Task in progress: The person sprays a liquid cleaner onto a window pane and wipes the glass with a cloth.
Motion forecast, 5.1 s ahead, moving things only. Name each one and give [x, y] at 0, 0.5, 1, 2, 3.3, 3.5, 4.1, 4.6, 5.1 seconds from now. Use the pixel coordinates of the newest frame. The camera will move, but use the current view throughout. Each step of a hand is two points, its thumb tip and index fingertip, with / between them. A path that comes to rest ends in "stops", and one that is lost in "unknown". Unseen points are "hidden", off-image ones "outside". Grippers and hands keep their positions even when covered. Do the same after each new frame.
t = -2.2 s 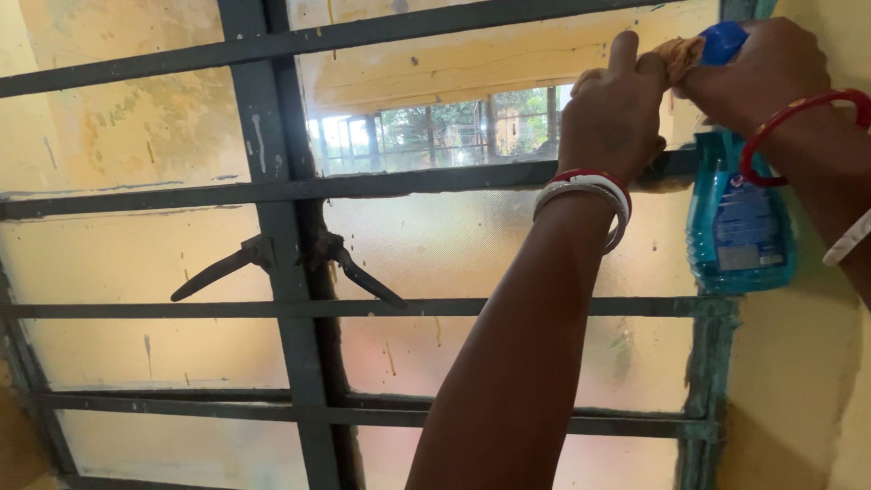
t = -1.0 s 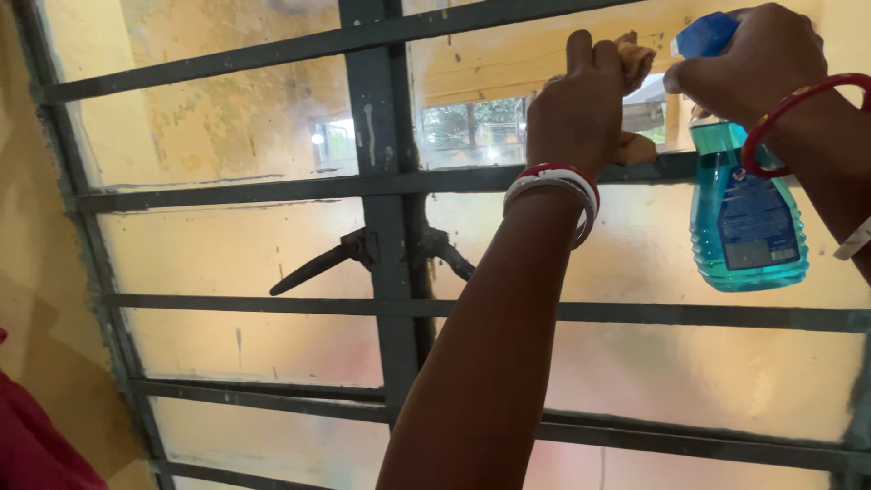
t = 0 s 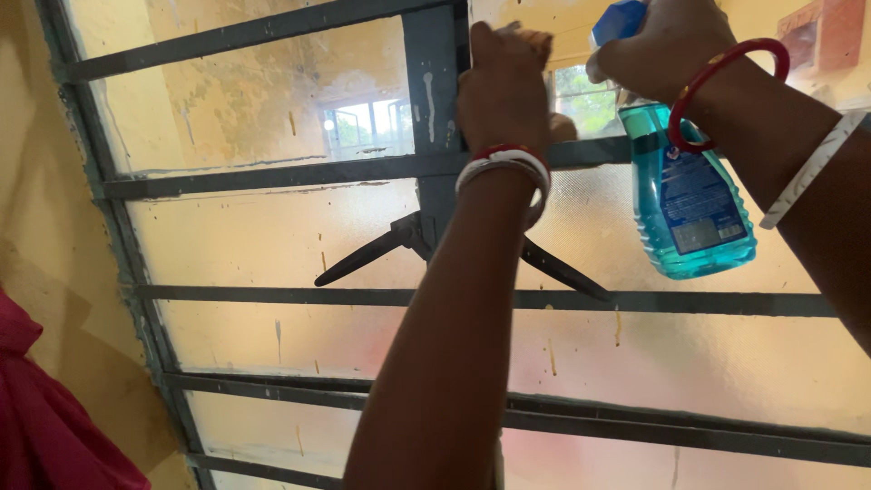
blue glass cleaner spray bottle: [676, 163] [685, 156] [781, 132] outside outside outside outside outside outside
tan cleaning cloth: [535, 75] [548, 67] [643, 77] outside outside outside outside outside [699, 21]
left hand: [537, 46]/[508, 50] [546, 59]/[516, 31] [661, 63]/[622, 30] [858, 30]/outside outside outside outside outside [724, 93]/outside
right hand: [594, 79]/[637, 16] [596, 69]/[636, 18] [708, 33]/[721, 26] outside outside outside outside outside [827, 14]/outside

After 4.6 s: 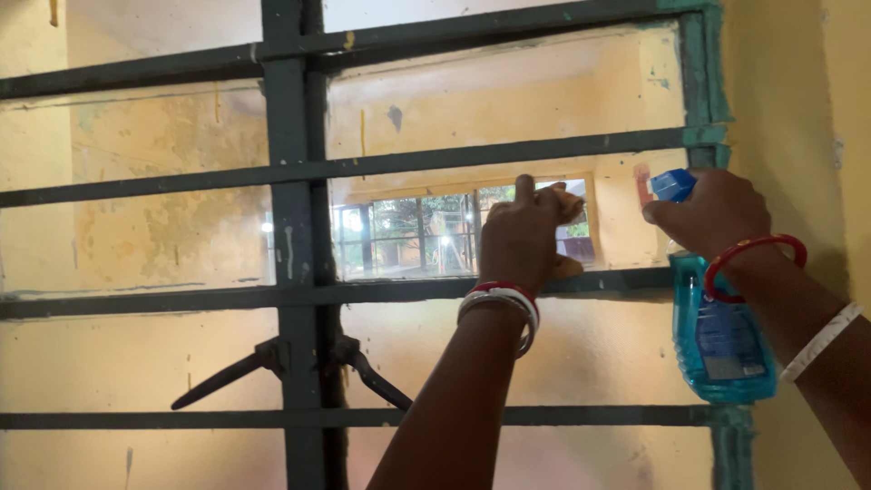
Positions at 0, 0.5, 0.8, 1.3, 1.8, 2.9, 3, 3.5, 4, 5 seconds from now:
blue glass cleaner spray bottle: [716, 306] [578, 311] [512, 314] [415, 322] [305, 317] [307, 322] [311, 320] [314, 315] [310, 305] [302, 329]
tan cleaning cloth: [561, 223] [433, 222] [394, 230] [334, 245] [233, 249] [244, 261] [247, 260] [241, 257] [241, 250] [260, 229]
left hand: [575, 265]/[556, 204] [454, 271]/[428, 198] [410, 271]/[398, 225] [332, 232]/[319, 220] [225, 253]/[209, 230] [254, 269]/[221, 235] [256, 274]/[230, 233] [240, 271]/[219, 238] [234, 250]/[223, 222] [263, 243]/[253, 221]
right hand: [647, 213]/[688, 193] [519, 224]/[551, 227] [456, 232]/[487, 237] [357, 238]/[390, 242] [249, 228]/[279, 230] [252, 240]/[277, 240] [254, 239]/[282, 238] [268, 234]/[299, 241] [267, 226]/[303, 233] [277, 241]/[303, 250]

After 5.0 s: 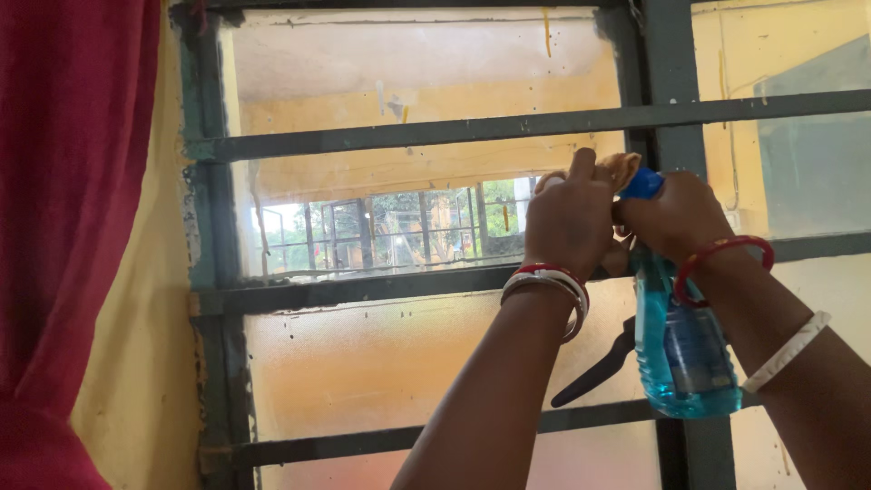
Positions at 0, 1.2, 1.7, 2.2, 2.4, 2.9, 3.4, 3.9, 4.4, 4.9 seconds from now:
blue glass cleaner spray bottle: [678, 310] [672, 331] [673, 334] [677, 334] [679, 332] [685, 332] [668, 335] [664, 332] [596, 330] [596, 345]
tan cleaning cloth: [610, 195] [617, 194] [603, 214] [601, 207] [612, 215] [614, 187] [623, 202] [569, 206] [532, 217] [513, 239]
left hand: [608, 212]/[594, 185] [599, 197]/[596, 181] [584, 215]/[585, 196] [586, 230]/[579, 196] [595, 224]/[594, 214] [601, 202]/[589, 183] [608, 217]/[610, 202] [554, 199]/[552, 179] [515, 225]/[512, 196] [496, 272]/[494, 233]
right hand: [619, 210]/[636, 221] [628, 231]/[642, 242] [618, 234]/[640, 244] [620, 239]/[642, 247] [621, 239]/[643, 244] [620, 237]/[643, 241] [613, 236]/[647, 222] [604, 228]/[635, 223] [542, 233]/[558, 240] [536, 249]/[555, 260]

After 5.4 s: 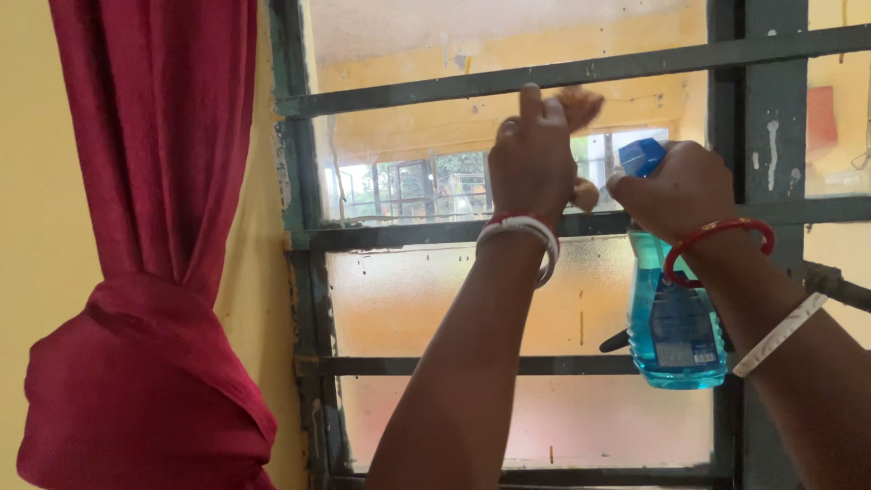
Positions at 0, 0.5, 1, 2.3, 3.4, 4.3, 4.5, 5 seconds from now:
blue glass cleaner spray bottle: [671, 283] [679, 277] [626, 248] [571, 223] [553, 254] [529, 250] [523, 252] [514, 250]
tan cleaning cloth: [573, 136] [592, 135] [570, 133] [509, 146] [452, 160] [421, 152] [407, 163] [376, 156]
left hand: [559, 140]/[548, 109] [578, 138]/[569, 121] [571, 166]/[550, 127] [511, 151]/[484, 121] [445, 147]/[420, 122] [413, 133]/[381, 117] [401, 151]/[369, 134] [363, 134]/[334, 119]
right hand: [620, 181]/[647, 195] [627, 174]/[653, 189] [573, 149]/[597, 157] [525, 123]/[549, 129] [486, 158]/[514, 175] [469, 155]/[491, 167] [459, 153]/[480, 168] [451, 151]/[473, 167]

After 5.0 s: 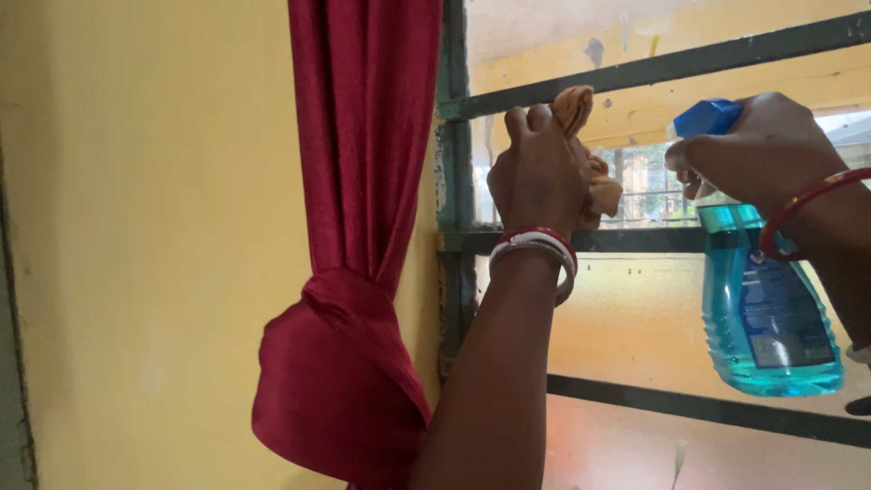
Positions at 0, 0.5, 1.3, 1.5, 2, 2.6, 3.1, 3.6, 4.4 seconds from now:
blue glass cleaner spray bottle: [757, 269] [770, 268] [626, 225] [622, 227] [613, 237] [605, 234] [597, 246] [615, 260] [860, 242]
tan cleaning cloth: [587, 158] [552, 153] [531, 156] [526, 147] [512, 169] [516, 187] [513, 195] [541, 188] [721, 149]
left hand: [575, 135]/[544, 122] [538, 132]/[512, 122] [522, 140]/[490, 123] [524, 135]/[487, 114] [502, 147]/[465, 133] [509, 169]/[469, 151] [527, 204]/[482, 164] [530, 175]/[510, 152] [709, 123]/[682, 100]
right hand: [674, 150]/[700, 168] [687, 152]/[719, 165] [555, 135]/[596, 136] [550, 136]/[591, 134] [542, 140]/[586, 132] [539, 137]/[581, 125] [538, 146]/[576, 136] [557, 162]/[590, 162] [763, 122]/[807, 107]

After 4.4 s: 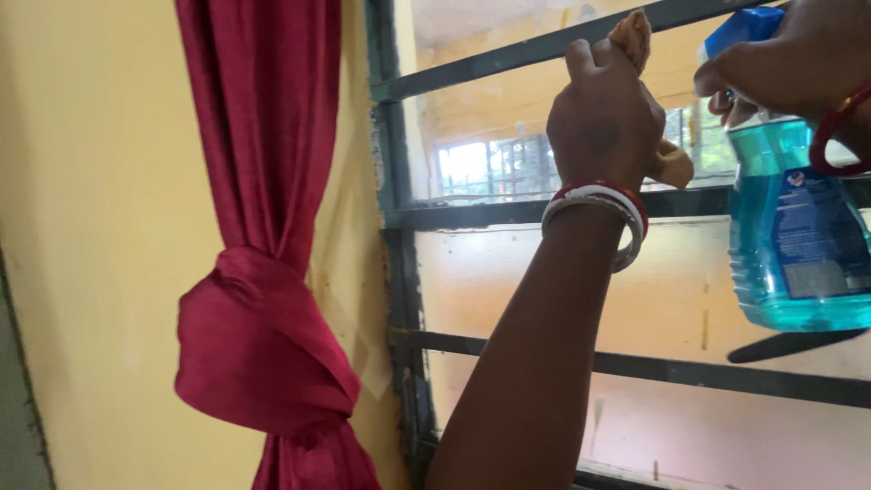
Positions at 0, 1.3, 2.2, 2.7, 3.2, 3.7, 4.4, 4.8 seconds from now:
blue glass cleaner spray bottle: [793, 195] outside [821, 299] [733, 309] [686, 292] [631, 406] [601, 392] [645, 387]
tan cleaning cloth: [648, 106] [788, 119] [675, 145] [608, 166] [538, 292] [530, 319] [528, 317] [562, 322]
left hand: [634, 80]/[608, 57] [791, 155]/[752, 94] [665, 142]/[646, 114] [598, 167]/[577, 154] [515, 265]/[506, 268] [505, 300]/[501, 296] [511, 309]/[506, 302] [551, 305]/[546, 292]
right hand: [700, 77]/[744, 60] [834, 113]/outside [711, 185]/[749, 191] [647, 201]/[670, 199] [612, 172]/[622, 169] [570, 315]/[595, 315] [560, 322]/[580, 318] [607, 324]/[641, 310]

